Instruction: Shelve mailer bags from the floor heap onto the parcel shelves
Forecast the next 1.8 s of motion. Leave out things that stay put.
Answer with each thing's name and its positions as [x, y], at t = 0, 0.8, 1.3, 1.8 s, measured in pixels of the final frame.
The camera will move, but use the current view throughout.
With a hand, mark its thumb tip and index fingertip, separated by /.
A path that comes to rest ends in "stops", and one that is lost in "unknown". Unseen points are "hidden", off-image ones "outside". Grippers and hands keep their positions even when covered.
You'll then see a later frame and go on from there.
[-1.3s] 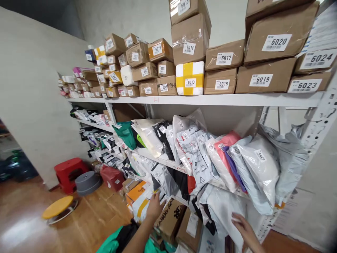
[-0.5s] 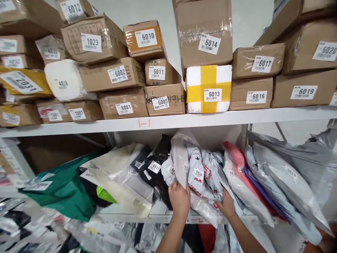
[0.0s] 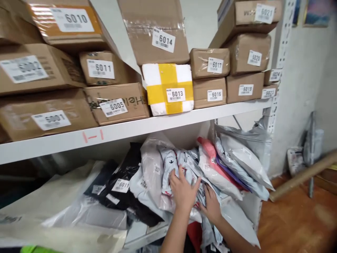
pale mailer bag with red print: [173, 176] [169, 179] [167, 180] [172, 181]
left hand: [195, 178]/[181, 169] [185, 161]/[184, 153] [194, 154]/[190, 153] [194, 163]/[187, 160]
right hand: [199, 200]/[202, 186] [196, 203]/[199, 186] [214, 176]/[215, 171] [222, 179]/[221, 177]

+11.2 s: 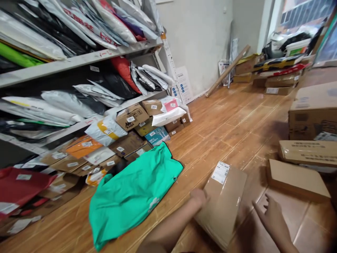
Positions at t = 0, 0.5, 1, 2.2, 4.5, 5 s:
long flat cardboard box with white label: [221, 200] [223, 200] [193, 151] [185, 144] stops
left hand: [215, 198]/[204, 190] outside/[247, 244] [217, 164]/[219, 159] [261, 228]/[267, 223] unknown

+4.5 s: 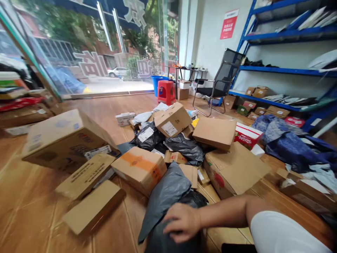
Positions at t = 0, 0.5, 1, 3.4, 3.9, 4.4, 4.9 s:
cardboard box with black print and white label: [173, 119] [173, 119] [173, 119] hidden outside outside outside
right hand: [170, 241]/[164, 233] [198, 168]/[198, 159] [141, 190]/[148, 163] unknown

